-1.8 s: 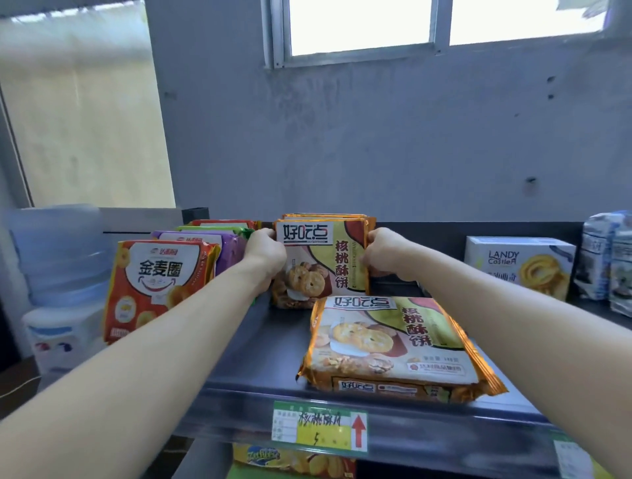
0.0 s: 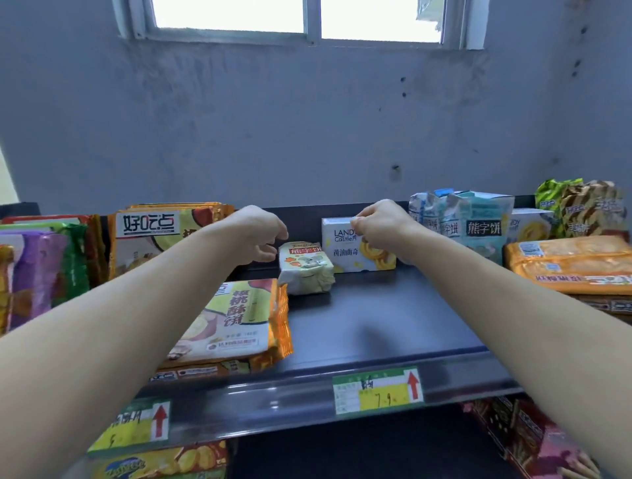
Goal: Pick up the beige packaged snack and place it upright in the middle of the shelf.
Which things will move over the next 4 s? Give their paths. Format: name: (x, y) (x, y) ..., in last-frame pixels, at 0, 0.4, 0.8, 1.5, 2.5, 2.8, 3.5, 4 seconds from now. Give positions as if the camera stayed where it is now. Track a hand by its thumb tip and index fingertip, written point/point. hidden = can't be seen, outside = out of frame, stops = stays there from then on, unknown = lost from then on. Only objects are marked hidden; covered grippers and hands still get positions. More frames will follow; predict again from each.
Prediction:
beige koala biscuit bag: (306, 267) (311, 266) (308, 252) (367, 193) (554, 122) (548, 153) (511, 237) (504, 248)
left hand: (282, 239)/(280, 234) (294, 260)/(286, 267) (293, 261)/(282, 254) (338, 208)/(341, 192) (508, 160)/(510, 134) (517, 183)/(506, 161) (487, 255)/(480, 238) (488, 264)/(469, 248)
right hand: (355, 224)/(350, 232) (330, 249)/(328, 254) (322, 250)/(313, 248) (378, 201)/(375, 196) (581, 128)/(563, 130) (558, 149)/(543, 151) (513, 226)/(503, 236) (546, 239)/(524, 235)

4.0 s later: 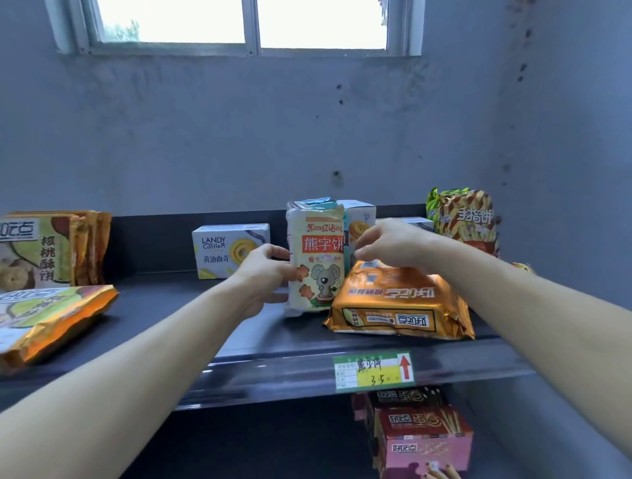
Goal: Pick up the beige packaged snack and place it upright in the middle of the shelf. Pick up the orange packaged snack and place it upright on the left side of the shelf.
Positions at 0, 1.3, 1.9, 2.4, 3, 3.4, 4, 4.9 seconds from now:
beige koala biscuit bag: (316, 259) (321, 260) (326, 261) (330, 263) (335, 288) stops
orange-edged walnut cookie pack: (397, 299) (408, 294) (418, 249) (436, 251) (462, 243) (462, 233) (441, 242) (178, 156)
left hand: (303, 275)/(295, 258) (311, 277)/(302, 261) (319, 277)/(308, 263) (305, 244)/(297, 228) (425, 299)/(409, 220) (409, 233)/(406, 215) (392, 222)/(383, 222) (158, 217)/(163, 214)
right hand: (354, 251)/(350, 245) (417, 280)/(430, 247) (437, 212)/(432, 200) (454, 211)/(445, 204) (481, 205)/(483, 213) (513, 167)/(510, 201) (471, 196)/(467, 204) (228, 193)/(237, 178)

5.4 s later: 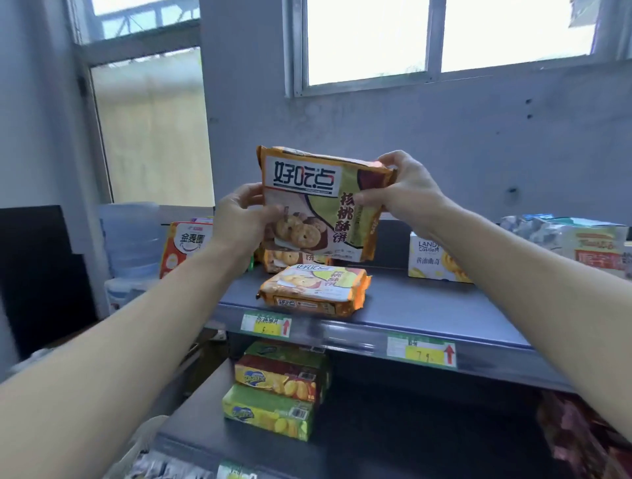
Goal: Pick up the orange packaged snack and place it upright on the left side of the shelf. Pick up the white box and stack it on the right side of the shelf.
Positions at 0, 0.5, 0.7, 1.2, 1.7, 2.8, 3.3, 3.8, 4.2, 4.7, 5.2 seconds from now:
orange-edged walnut cookie pack: (322, 205) (261, 205) (247, 217) (265, 248) (292, 252) (301, 254) (297, 250) (287, 249) stops
left hand: (283, 208)/(275, 190) (225, 207)/(218, 193) (217, 211)/(212, 200) (239, 239)/(234, 232) (260, 239)/(256, 233) (263, 249)/(259, 235) (263, 230)/(265, 218) (320, 235)/(322, 222) (416, 248)/(418, 231) (478, 270)/(480, 257) (455, 257)/(457, 246)
right hand: (352, 200)/(369, 167) (285, 204)/(293, 180) (272, 214)/(278, 195) (286, 234)/(288, 223) (305, 234)/(309, 225) (314, 232)/(322, 218) (306, 218)/(318, 201) (329, 234)/(342, 218) (439, 248)/(451, 230) (531, 270)/(532, 254) (492, 267)/(492, 254)

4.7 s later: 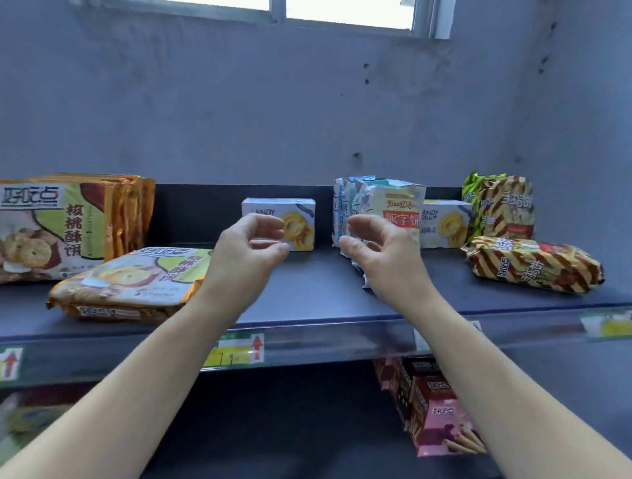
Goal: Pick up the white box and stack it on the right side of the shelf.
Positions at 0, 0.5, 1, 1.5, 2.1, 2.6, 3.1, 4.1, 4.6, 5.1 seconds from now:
white Landy Castle cookie box: (444, 224) (444, 224) (444, 224) (444, 224) (444, 224) (445, 223) (441, 224) (391, 167) (347, 117) (271, 198)
left hand: (286, 242)/(288, 226) (274, 226)/(275, 213) (287, 236)/(287, 224) (293, 232)/(296, 220) (461, 198)/(472, 182) (446, 193)/(455, 177) (447, 198)/(456, 181) (438, 180)/(447, 164) (291, 160)/(288, 145) (233, 201)/(210, 181)
right hand: (339, 237)/(343, 218) (310, 235)/(313, 220) (315, 239)/(322, 226) (325, 232)/(326, 217) (476, 192)/(471, 175) (445, 222)/(437, 208) (441, 226)/(429, 196) unknown

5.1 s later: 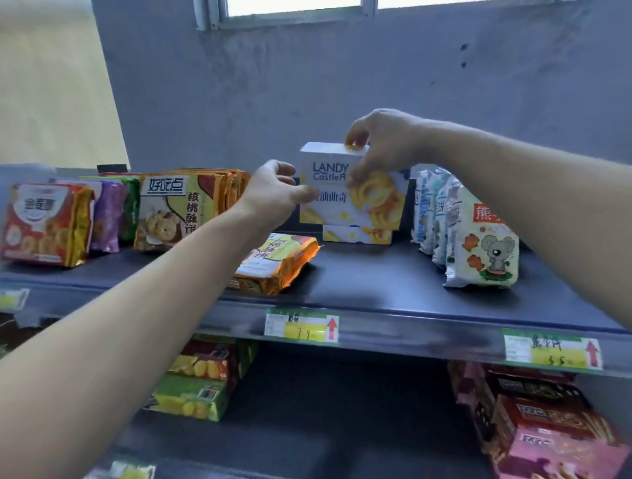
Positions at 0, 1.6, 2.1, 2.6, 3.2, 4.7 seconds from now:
white Landy Castle cookie box: (354, 188) (354, 222) stops
white Landy Castle cookie box: (527, 215) (527, 215) (527, 215) (527, 215) (527, 215) (606, 162)
left hand: (318, 190)/(298, 171) (330, 223)/(331, 216) (318, 199)/(319, 188) (437, 169)/(451, 152) (504, 156)/(521, 140) (561, 173)/(576, 154)
right hand: (344, 181)/(345, 149) (369, 214)/(387, 204) (397, 190)/(399, 182) (551, 138)/(552, 132) (544, 167)/(548, 152) (592, 125)/(605, 122)

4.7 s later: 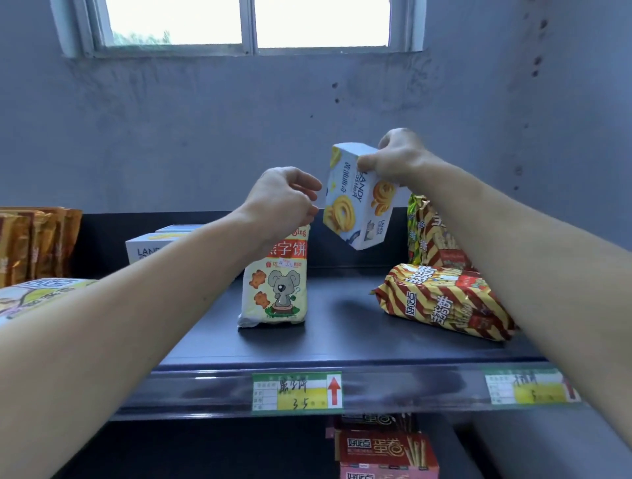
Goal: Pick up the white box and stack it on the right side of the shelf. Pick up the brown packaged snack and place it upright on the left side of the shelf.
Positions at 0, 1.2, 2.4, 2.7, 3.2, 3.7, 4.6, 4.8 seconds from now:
orange-edged walnut cookie pack: (35, 296) (35, 296) (35, 296) (35, 296) (35, 296) (35, 296) (35, 296) (31, 315)
white Landy Castle cookie box: (361, 196) (326, 213) (150, 262) (152, 280) (155, 278) (156, 280) (169, 269) (169, 269)
left hand: (311, 208)/(323, 190) (257, 211)/(254, 153) (111, 274)/(118, 253) (120, 292)/(132, 277) (121, 285)/(124, 274) (122, 282)/(123, 271) outside outside
right hand: (358, 161)/(372, 158) (287, 131)/(332, 95) (133, 217)/(180, 229) (133, 246)/(177, 260) (156, 269)/(171, 257) (179, 267)/(185, 256) (10, 283)/(49, 274) (9, 300)/(33, 306)

